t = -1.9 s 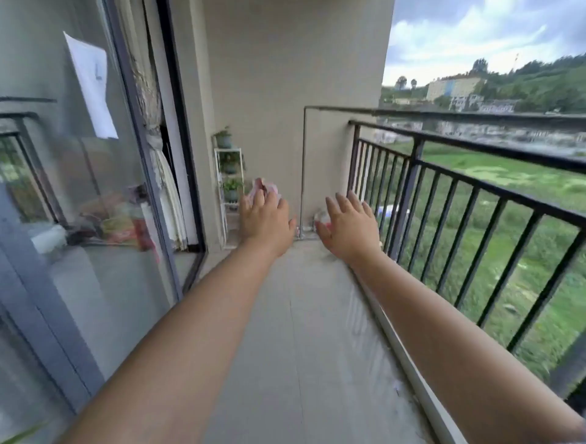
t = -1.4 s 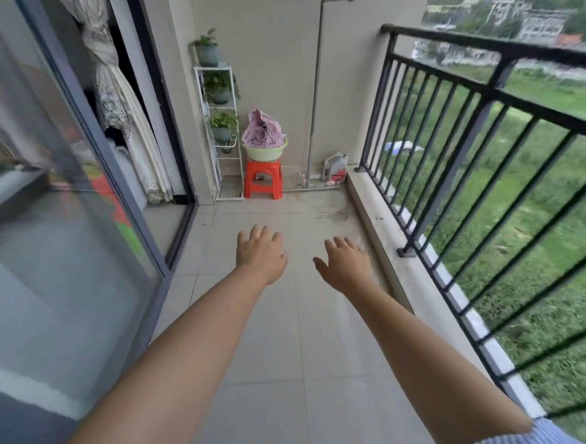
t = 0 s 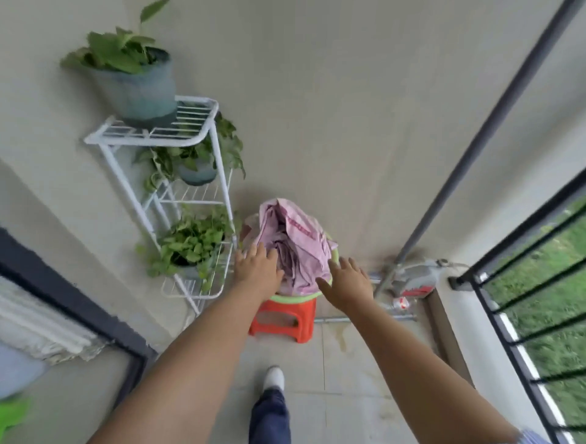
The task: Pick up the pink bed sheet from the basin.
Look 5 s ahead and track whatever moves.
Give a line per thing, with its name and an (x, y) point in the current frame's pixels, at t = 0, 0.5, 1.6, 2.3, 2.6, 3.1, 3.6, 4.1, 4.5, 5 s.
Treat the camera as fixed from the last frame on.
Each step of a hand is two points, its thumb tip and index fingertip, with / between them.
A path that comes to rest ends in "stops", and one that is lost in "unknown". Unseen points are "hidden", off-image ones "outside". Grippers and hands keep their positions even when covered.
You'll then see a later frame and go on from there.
pink patterned bed sheet: (293, 245) (294, 235) (295, 244) (297, 264) (298, 247) (295, 226) (293, 232) (297, 246) (291, 239) (288, 250)
left hand: (282, 265)/(272, 241) (288, 213)/(285, 203) (271, 215)/(270, 202) (276, 238)/(279, 240) (272, 228)/(283, 220) (279, 176)/(284, 179) (283, 237)/(287, 240) (285, 239)/(284, 238) (259, 198)/(264, 198) (267, 237)/(272, 232)
right hand: (318, 277)/(329, 258) (310, 241)/(322, 231) (310, 243)/(310, 243) (295, 237)/(295, 233) (308, 242)/(315, 233) (299, 199)/(302, 202) (320, 239)/(312, 241) (326, 258)/(315, 259) (305, 241)/(311, 245) (300, 241)/(300, 244)

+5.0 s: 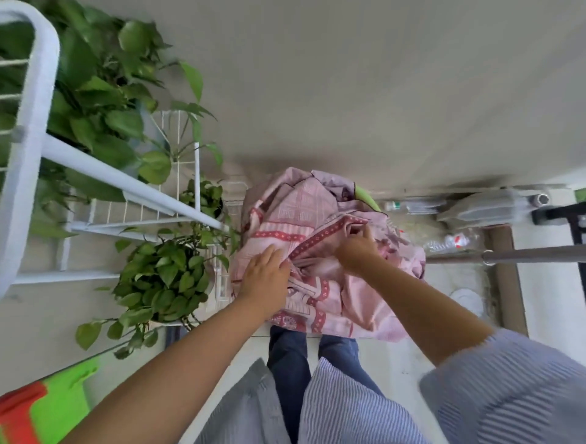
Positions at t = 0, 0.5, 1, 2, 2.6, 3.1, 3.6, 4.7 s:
pink patterned bed sheet: (316, 256) (316, 255) (345, 255) (320, 260) (317, 258) (312, 243) (304, 267) (388, 233)
left hand: (281, 273)/(289, 253) (231, 239)/(236, 238) (296, 236)/(309, 203) (266, 267)/(268, 254) (287, 251)/(289, 254) (224, 171)/(234, 161) (245, 256)/(251, 271) (330, 31)/outside
right hand: (335, 257)/(335, 253) (325, 264)/(330, 243) (410, 250)/(419, 262) (338, 264)/(332, 250) (344, 294)/(336, 287) (385, 189)/(387, 200) (292, 241)/(301, 233) outside

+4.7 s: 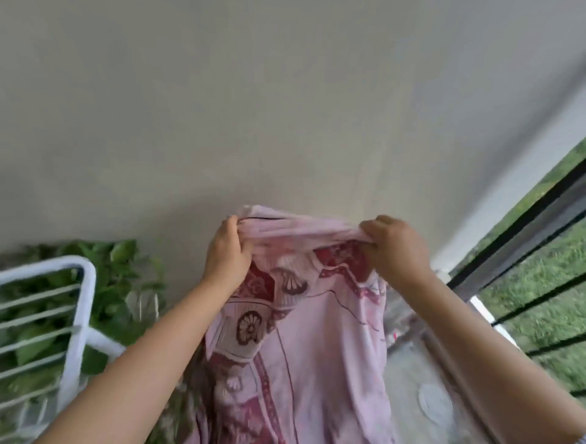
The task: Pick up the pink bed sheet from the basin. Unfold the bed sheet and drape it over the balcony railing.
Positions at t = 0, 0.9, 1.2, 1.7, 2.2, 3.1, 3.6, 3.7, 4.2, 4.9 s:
pink patterned bed sheet: (302, 330) hidden outside outside outside outside hidden hidden hidden hidden

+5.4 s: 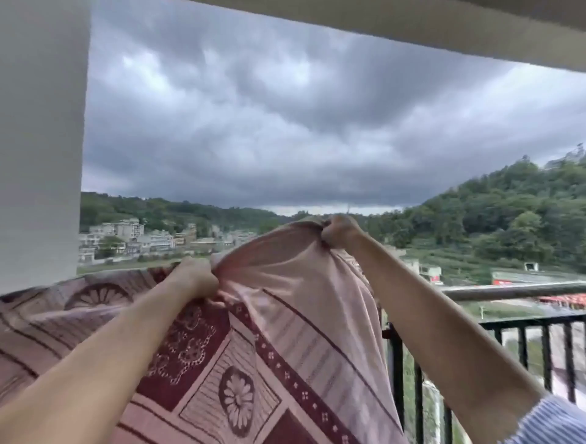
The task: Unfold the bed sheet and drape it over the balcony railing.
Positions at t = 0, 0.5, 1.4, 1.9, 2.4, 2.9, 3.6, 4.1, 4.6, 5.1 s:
pink patterned bed sheet: (238, 348) (270, 414) outside outside (371, 339) (417, 386) (437, 412) (501, 326) (552, 353) (574, 363)
left hand: (218, 275)/(211, 275) (309, 301)/(298, 292) (328, 367)/(316, 367) (291, 319)/(293, 317) (330, 249)/(311, 236) (428, 302)/(403, 289) (488, 403)/(501, 383) (480, 250)/(464, 225) (554, 283)/(538, 284) (567, 291)/(555, 290)
right hand: (325, 232)/(322, 240) (396, 305)/(394, 308) outside outside (476, 171)/(467, 173) (472, 282)/(468, 289) (569, 431)/(545, 418) (562, 200)/(552, 192) (562, 277)/(548, 277) outside

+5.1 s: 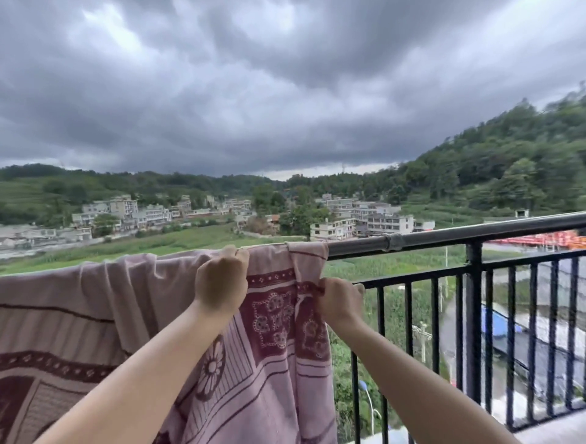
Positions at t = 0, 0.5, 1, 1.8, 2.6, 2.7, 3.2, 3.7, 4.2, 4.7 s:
pink patterned bed sheet: (201, 352) (290, 295) (317, 341) (385, 268) (429, 292) (434, 288) (446, 258) (483, 274) (513, 286) (473, 229)
left hand: (230, 262)/(236, 261) (297, 217)/(284, 211) (350, 282)/(333, 257) (372, 190)/(375, 183) (435, 233)/(428, 233) (436, 228)/(432, 236) (448, 185)/(443, 180) (479, 214)/(471, 229) (492, 221)/(487, 226) (496, 137)/(487, 140)
right hand: (317, 284)/(317, 300) (362, 181)/(359, 191) (383, 280)/(398, 259) (418, 185)/(418, 151) (473, 243)/(473, 227) (486, 230)/(474, 227) (482, 165)/(475, 165) (484, 212)/(472, 218) (511, 221)/(507, 221) (468, 132)/(457, 130)

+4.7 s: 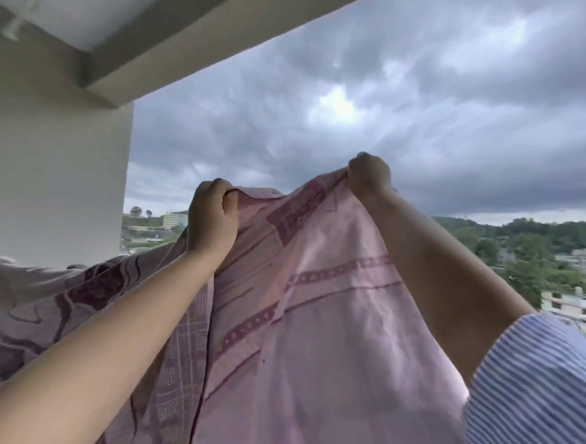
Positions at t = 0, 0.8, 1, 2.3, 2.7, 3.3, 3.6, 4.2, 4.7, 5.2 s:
pink patterned bed sheet: (247, 325) outside outside (157, 403) (136, 405) (174, 367) (160, 359) (203, 280) (160, 336) (166, 409)
left hand: (228, 191)/(232, 195) (285, 376)/(297, 324) (288, 360)/(289, 307) (194, 235)/(191, 258) (201, 297)/(177, 273) (197, 298)/(203, 291) (189, 258)/(194, 244) (242, 209)/(243, 194) (201, 196)/(220, 187) (260, 272)/(246, 277)
right hand: (367, 174)/(361, 172) (334, 348)/(344, 337) (327, 328)/(339, 328) (245, 350)/(250, 311) (249, 307)/(267, 307) (230, 298)/(256, 305) (224, 276)/(241, 287) (290, 193)/(289, 188) (240, 284)/(246, 278) (371, 236)/(358, 232)

